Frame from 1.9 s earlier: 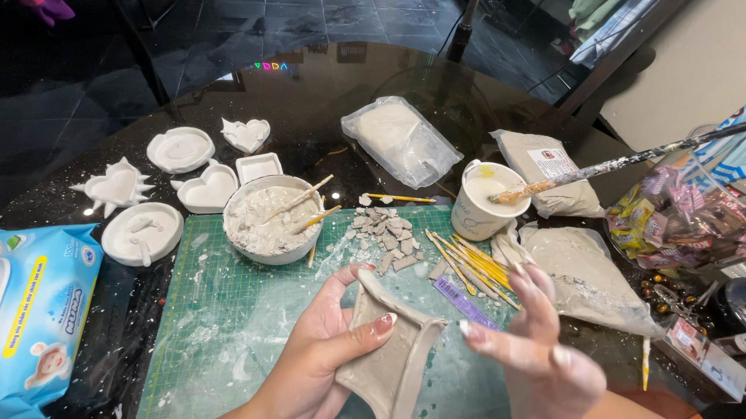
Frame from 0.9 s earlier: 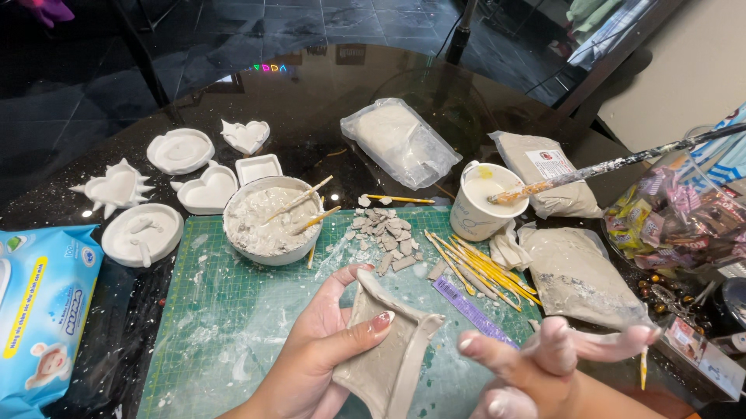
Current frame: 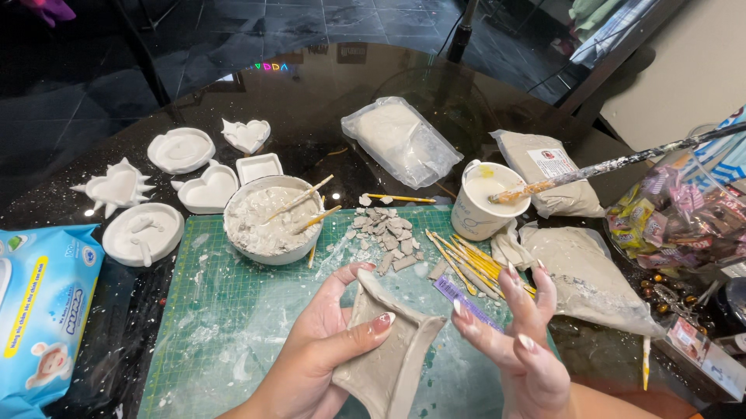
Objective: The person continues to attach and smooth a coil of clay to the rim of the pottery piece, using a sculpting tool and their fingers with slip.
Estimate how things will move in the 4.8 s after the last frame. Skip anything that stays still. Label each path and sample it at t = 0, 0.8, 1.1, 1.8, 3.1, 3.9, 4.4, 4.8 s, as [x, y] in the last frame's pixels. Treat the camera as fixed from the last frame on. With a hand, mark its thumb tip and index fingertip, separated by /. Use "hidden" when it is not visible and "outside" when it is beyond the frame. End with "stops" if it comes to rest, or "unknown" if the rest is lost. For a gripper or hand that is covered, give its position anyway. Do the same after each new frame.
left hand: [386, 326]/[372, 270] [387, 326]/[373, 271] [393, 335]/[382, 279] [394, 334]/[383, 281] [392, 337]/[384, 282] [387, 332]/[379, 280] [381, 328]/[372, 276] [383, 331]/[372, 277]
right hand: [491, 333]/[458, 315] [482, 331]/[459, 312] [511, 378]/[492, 323] [533, 375]/[472, 342] [479, 338]/[493, 319] [554, 335]/[503, 335] [541, 353]/[534, 338] [492, 372]/[511, 372]

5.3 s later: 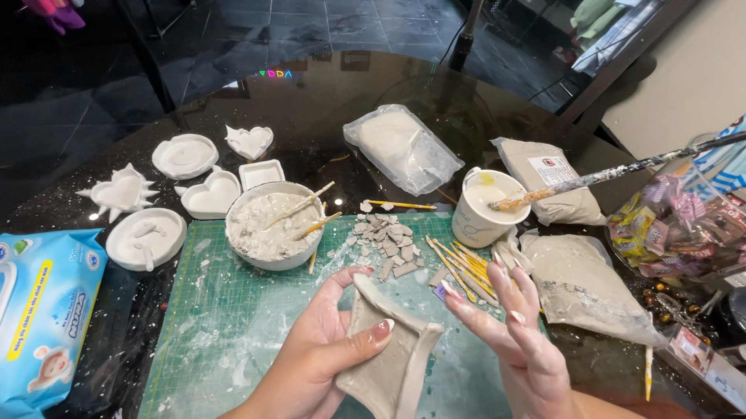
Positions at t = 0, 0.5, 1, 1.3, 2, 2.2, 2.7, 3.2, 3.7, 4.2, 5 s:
square gray clay dish: [387, 349] [385, 351] [397, 363] [401, 370] [413, 391] [414, 395] [414, 399] [413, 390] [415, 400] [414, 393] [412, 391]
left hand: [384, 330]/[371, 276] [386, 330]/[371, 279] [397, 345]/[377, 283] [403, 357]/[380, 287] [418, 399]/[421, 303] [419, 402]/[422, 307] [416, 391]/[416, 307] [406, 398]/[411, 304] [409, 406]/[414, 309] [407, 402]/[411, 304] [402, 401]/[409, 298]
right hand: [499, 340]/[505, 313] [469, 322]/[456, 310] [588, 365]/[490, 269] [618, 390]/[506, 284] [529, 414]/[467, 316] [478, 368]/[457, 323] outside/[448, 325] [649, 372]/[482, 311] outside/[440, 334] [679, 328]/[514, 293] [486, 379]/[468, 362]

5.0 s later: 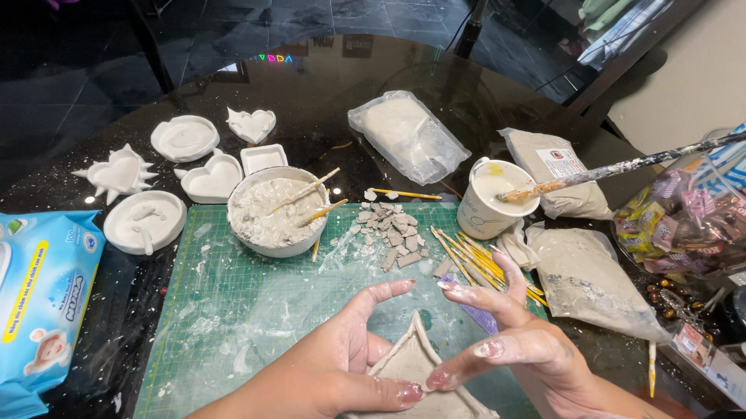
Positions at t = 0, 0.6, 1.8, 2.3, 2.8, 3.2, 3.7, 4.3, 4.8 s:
square gray clay dish: [420, 383] [420, 376] [421, 376] [416, 369] [415, 365] [413, 362] [411, 359] stops
left hand: [411, 393]/[416, 289] [425, 378]/[413, 272] [420, 376]/[408, 261] [414, 370]/[399, 260] [410, 366]/[397, 259] [407, 363]/[393, 256] [405, 363]/[391, 257] [403, 354]/[381, 250] [397, 353]/[363, 278]
right hand: [499, 374]/[483, 356] [648, 358]/[478, 317] [723, 368]/[544, 339] [696, 395]/[507, 344] [685, 344]/[523, 297] [716, 358]/[547, 334] [677, 354]/[506, 323] [679, 331]/[538, 300] [616, 293]/[491, 279]

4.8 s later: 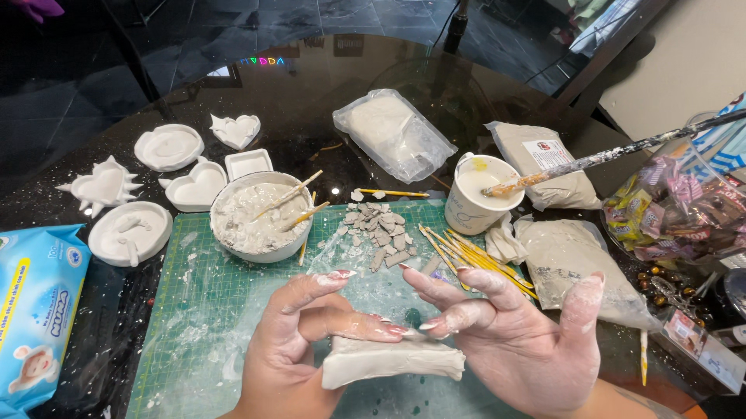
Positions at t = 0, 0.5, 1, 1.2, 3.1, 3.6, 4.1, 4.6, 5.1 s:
square gray clay dish: [390, 358] [387, 355] [381, 347] [368, 338] [367, 323] [370, 321] [365, 317] stops
left hand: [377, 357]/[341, 283] [376, 357]/[332, 284] [375, 345]/[325, 280] [368, 330]/[309, 274] [362, 323]/[318, 240] [365, 309]/[331, 251] stops
right hand: [597, 286]/[468, 279] [608, 270]/[502, 261] [626, 300]/[494, 274] [623, 355]/[499, 276] [493, 265]/[484, 254] [569, 245]/[521, 200] [529, 136]/[506, 116] [491, 253]/[520, 237] [518, 245]/[515, 235]

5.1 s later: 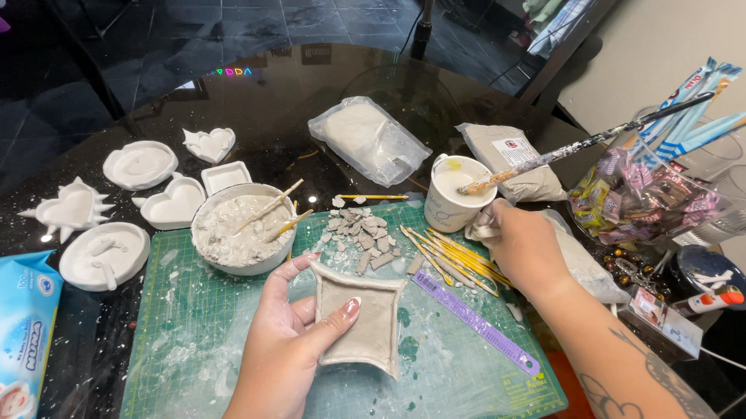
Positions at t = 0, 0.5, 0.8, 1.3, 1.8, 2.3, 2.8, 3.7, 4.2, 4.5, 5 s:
square gray clay dish: [357, 319] [357, 317] [358, 318] [373, 335] [401, 358] stops
left hand: [352, 309]/[314, 261] [352, 310]/[316, 260] [352, 311]/[318, 264] [363, 321]/[337, 259] [393, 355]/[367, 278] stops
right hand: [495, 238]/[492, 229] [487, 242]/[497, 230] [492, 281]/[492, 216] [512, 248]/[485, 236] [465, 381]/[436, 333] [471, 385]/[455, 360] [506, 385]/[480, 354] [475, 374]/[468, 359] [467, 385]/[458, 366] [503, 386]/[479, 348] [503, 390]/[473, 337]

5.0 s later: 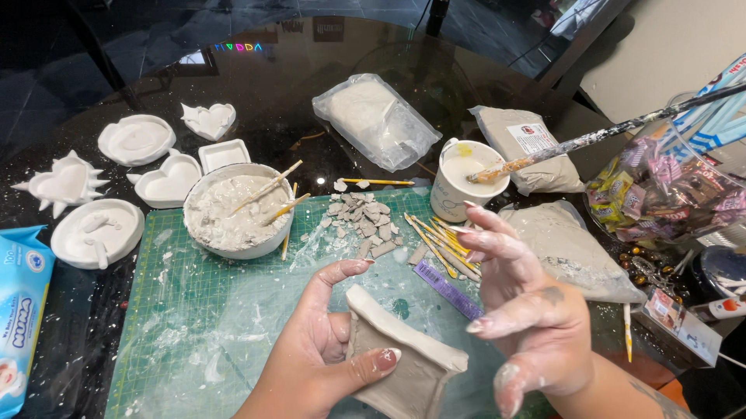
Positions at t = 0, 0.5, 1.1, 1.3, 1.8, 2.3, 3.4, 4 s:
square gray clay dish: [397, 357] [396, 353] [367, 340] [370, 343] [376, 350] [367, 335] [398, 357] [399, 356]
left hand: [390, 358]/[368, 272] [387, 352]/[362, 271] [354, 340]/[300, 309] [351, 343]/[300, 313] [366, 351]/[299, 318] [360, 321]/[330, 259] [388, 359]/[363, 276] [387, 359]/[363, 273]
right hand: [507, 406]/[477, 345] [521, 371]/[511, 359] [498, 379]/[447, 286] [492, 404]/[442, 311] [501, 361]/[453, 263] [580, 308]/[451, 230] [560, 349]/[414, 344] [616, 275]/[508, 382]

